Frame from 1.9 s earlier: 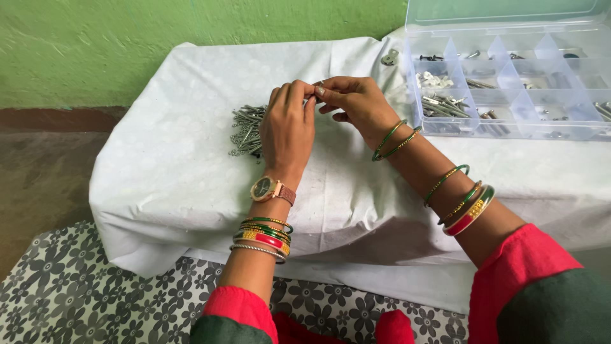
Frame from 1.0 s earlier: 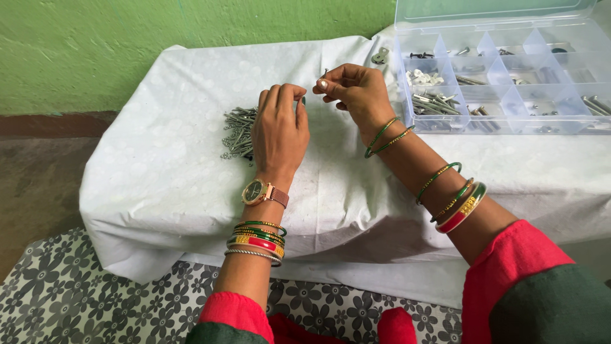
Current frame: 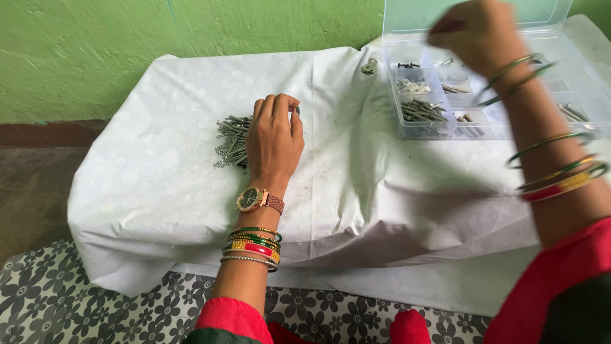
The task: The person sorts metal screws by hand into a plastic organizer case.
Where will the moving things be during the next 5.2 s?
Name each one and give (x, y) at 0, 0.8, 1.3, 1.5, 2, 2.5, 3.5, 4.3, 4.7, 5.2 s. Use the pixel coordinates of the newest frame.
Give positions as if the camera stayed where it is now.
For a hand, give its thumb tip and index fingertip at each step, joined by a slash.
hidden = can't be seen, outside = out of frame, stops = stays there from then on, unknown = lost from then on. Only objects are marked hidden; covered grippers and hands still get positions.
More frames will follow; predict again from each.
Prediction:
flat metal washer: hidden hidden hidden (269, 96) (298, 96) (298, 100) (313, 83) (341, 152) (342, 132) (342, 97)
left hand: (297, 113)/(294, 106) (243, 92)/(235, 87) (229, 127)/(228, 130) (258, 98)/(257, 91) (290, 99)/(292, 96) (289, 99)/(288, 97) (291, 95)/(292, 88) (295, 96)/(292, 97) stops
right hand: (432, 40)/(433, 35) (310, 110)/(308, 105) (312, 109)/(310, 105) (311, 110)/(309, 106) (308, 108)/(308, 103) (307, 109)/(306, 103) (317, 89)/(318, 77) (348, 155)/(341, 142) (338, 98)/(328, 103) (370, 76)/(358, 71)

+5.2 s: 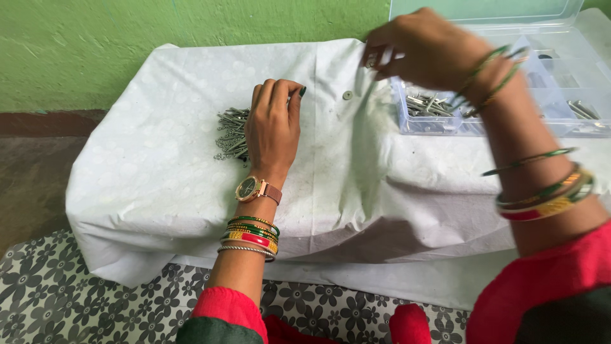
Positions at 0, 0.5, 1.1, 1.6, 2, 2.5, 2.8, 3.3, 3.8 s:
flat metal washer: (347, 96) (347, 96) (347, 96) (347, 96) (353, 84) (376, 51) (378, 54) hidden hidden
left hand: (300, 90)/(295, 91) (302, 90)/(297, 90) (303, 90)/(299, 89) (303, 91)/(299, 90) (303, 90)/(299, 89) (303, 90)/(298, 89) (303, 89)/(298, 88) (296, 91)/(294, 84) (228, 101)/(224, 100)
right hand: (377, 67)/(365, 61) (349, 92)/(342, 88) (380, 37)/(373, 37) (389, 34)/(375, 32) (363, 74)/(360, 71) (383, 36)/(379, 39) (377, 31)/(373, 36) (311, 101)/(311, 101) (313, 99)/(312, 94)

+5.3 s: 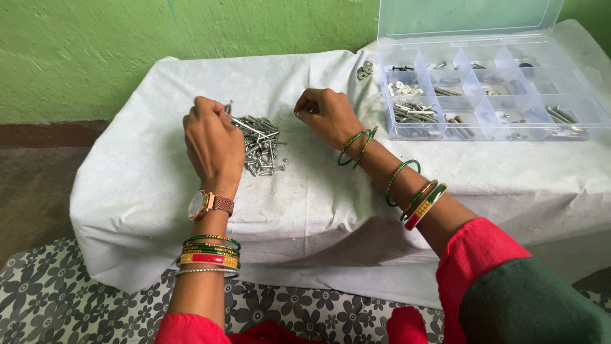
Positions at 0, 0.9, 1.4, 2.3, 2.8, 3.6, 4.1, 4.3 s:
small silver screw: (230, 105) (291, 89) (295, 81) hidden hidden hidden hidden hidden
left hand: (224, 118)/(219, 114) (289, 100)/(285, 96) (293, 104)/(287, 102) (284, 108)/(282, 99) (255, 118)/(250, 83) (287, 111)/(287, 101) (289, 109)/(285, 111) (291, 110)/(286, 110)
right hand: (301, 113)/(299, 110) (295, 92)/(291, 95) (295, 85)/(298, 85) (388, 27)/(387, 17) (280, 129)/(277, 123) (299, 102)/(300, 98) (294, 102)/(296, 98) (294, 97)/(296, 98)

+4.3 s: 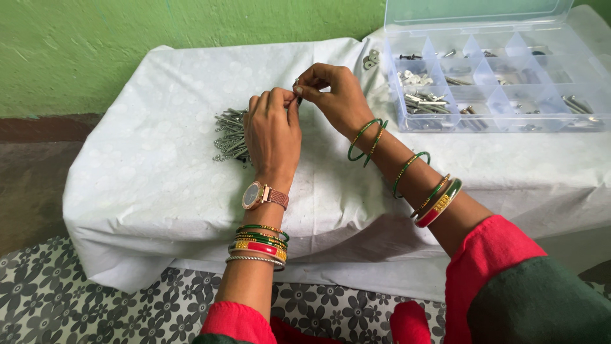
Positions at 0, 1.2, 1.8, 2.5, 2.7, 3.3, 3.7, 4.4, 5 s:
long silver screw: hidden hidden hidden (295, 90) (297, 80) (307, 82) (310, 88) (390, 55) hidden
left hand: (296, 101)/(290, 101) (291, 107)/(286, 103) (237, 125)/(234, 125) (282, 101)/(279, 97) (293, 98)/(288, 94) (295, 103)/(289, 103) stops
right hand: (299, 87)/(301, 88) (305, 100)/(309, 96) (309, 108)/(308, 104) (299, 109)/(298, 103) (306, 102)/(296, 92) (308, 90)/(305, 88) (306, 93)/(315, 90) (389, 55)/(393, 46) (301, 99)/(299, 93)

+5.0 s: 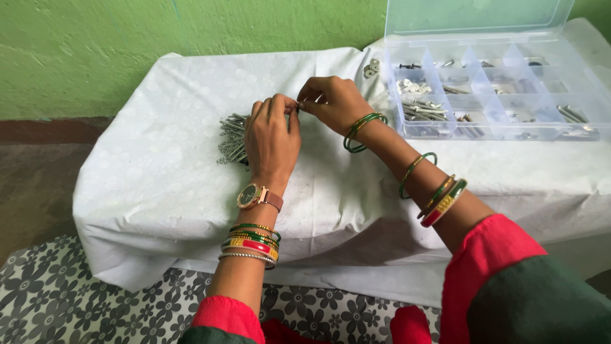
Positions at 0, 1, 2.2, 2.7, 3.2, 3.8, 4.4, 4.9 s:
short silver screw: hidden hidden (297, 99) (296, 111) (300, 101) (308, 84) hidden hidden
left hand: (295, 110)/(291, 108) (235, 133)/(239, 128) (288, 110)/(288, 98) (288, 110)/(289, 97) (286, 109)/(287, 93) (291, 111)/(288, 100) stops
right hand: (304, 107)/(302, 101) (311, 110)/(311, 107) (301, 99)/(300, 98) (301, 113)/(300, 110) (304, 108)/(303, 105) (311, 94)/(315, 88) (487, 41)/(490, 35) (306, 108)/(306, 104)

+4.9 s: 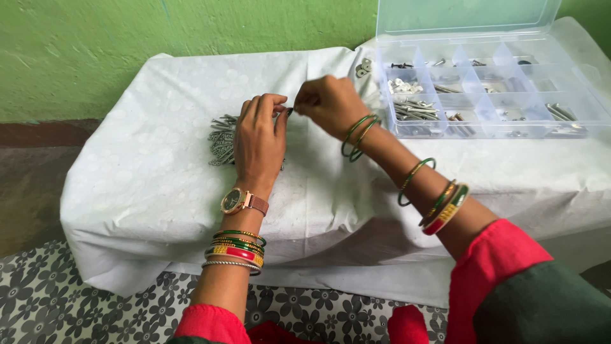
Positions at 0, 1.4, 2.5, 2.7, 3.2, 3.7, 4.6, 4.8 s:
silver bolt: hidden hidden (265, 80) (282, 91) (294, 95) (285, 98) stops
left hand: (285, 112)/(282, 102) (194, 104)/(196, 99) (261, 87)/(262, 81) (273, 100)/(274, 91) (285, 105)/(279, 69) (282, 104)/(282, 75) (288, 99)/(278, 99) (289, 99)/(278, 101)
right hand: (300, 106)/(300, 102) (294, 127)/(293, 123) (298, 125)/(294, 122) (298, 124)/(295, 120) (293, 118)/(292, 109) (294, 114)/(293, 109) (304, 98)/(304, 91) (296, 105)/(294, 95)

